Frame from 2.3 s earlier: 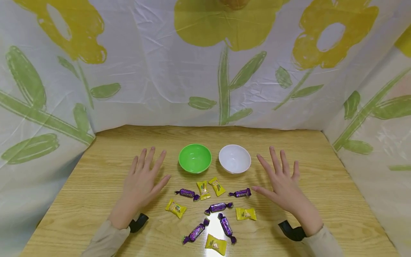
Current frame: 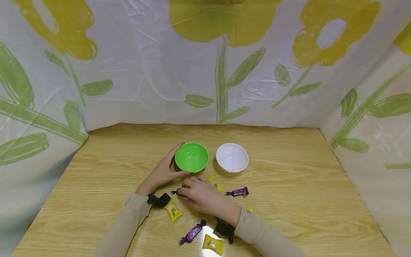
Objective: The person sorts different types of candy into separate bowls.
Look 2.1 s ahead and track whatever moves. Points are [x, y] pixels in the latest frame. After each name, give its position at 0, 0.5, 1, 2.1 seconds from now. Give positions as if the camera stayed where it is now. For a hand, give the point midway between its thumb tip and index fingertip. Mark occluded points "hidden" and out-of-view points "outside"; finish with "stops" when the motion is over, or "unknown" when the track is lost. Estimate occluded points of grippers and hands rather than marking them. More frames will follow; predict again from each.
purple wrapped candy: [182, 192] [182, 195] [182, 191] [196, 162]
right hand: [177, 196] [180, 196] [180, 192] [196, 162]

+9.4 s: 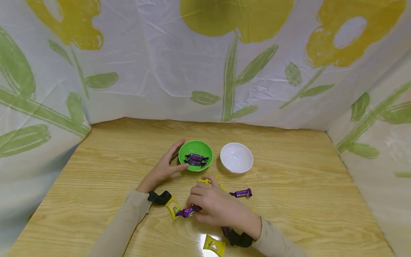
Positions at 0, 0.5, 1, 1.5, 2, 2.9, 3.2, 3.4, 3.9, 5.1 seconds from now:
purple wrapped candy: [191, 211] [194, 173] [197, 157] [196, 151] [196, 154] stops
purple wrapped candy: [241, 193] [241, 193] [241, 193] [241, 193] [241, 193] [241, 193] [241, 193] [241, 193] [241, 193] [222, 175]
right hand: [188, 211] [191, 174] [193, 158] [194, 152] [196, 151] [212, 162] [227, 175] [234, 184] [237, 193] [218, 176]

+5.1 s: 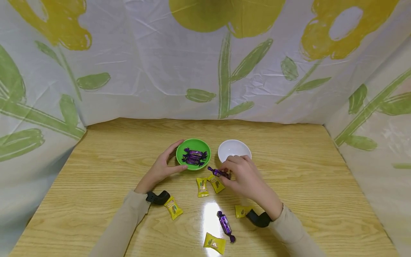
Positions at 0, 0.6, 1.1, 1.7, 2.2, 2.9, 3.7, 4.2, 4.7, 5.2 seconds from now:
purple wrapped candy: [220, 173] [203, 158] [191, 157] [190, 160] stops
purple wrapped candy: [225, 225] [225, 225] [225, 225] [225, 225] [225, 225] [225, 225] [225, 225] [225, 225] [225, 225] [221, 217]
right hand: [215, 174] [199, 160] [186, 157] [185, 162] [183, 162] [190, 168] [218, 212] [218, 226] [218, 223] [217, 217]

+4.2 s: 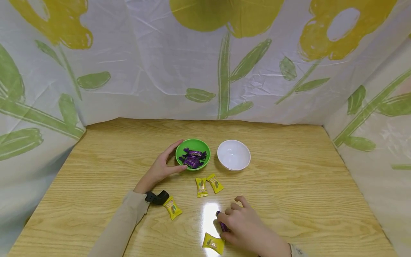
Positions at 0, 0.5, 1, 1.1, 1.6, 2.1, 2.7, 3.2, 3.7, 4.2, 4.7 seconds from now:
purple wrapped candy: [224, 226] [224, 225] [220, 217] [220, 214] [211, 196] [205, 170] [197, 155] [194, 155] stops
right hand: [217, 226] [217, 223] [216, 217] [215, 214] [207, 198] [198, 170] [189, 155] [189, 158] [189, 157] [182, 166] [170, 196]

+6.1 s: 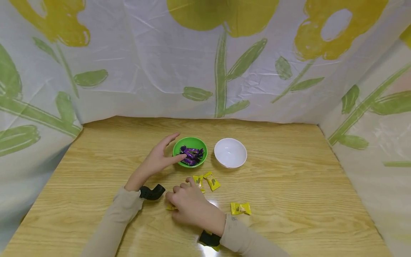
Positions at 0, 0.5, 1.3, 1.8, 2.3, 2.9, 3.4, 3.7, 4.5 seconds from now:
yellow candy packet: [172, 205] [189, 205] [232, 154] [227, 151] [225, 152] stops
left hand: [180, 144] [201, 142] [222, 153] stops
right hand: [173, 207] [190, 207] [230, 158] [224, 154] [223, 156] [223, 152] [215, 168] [209, 186] [204, 184]

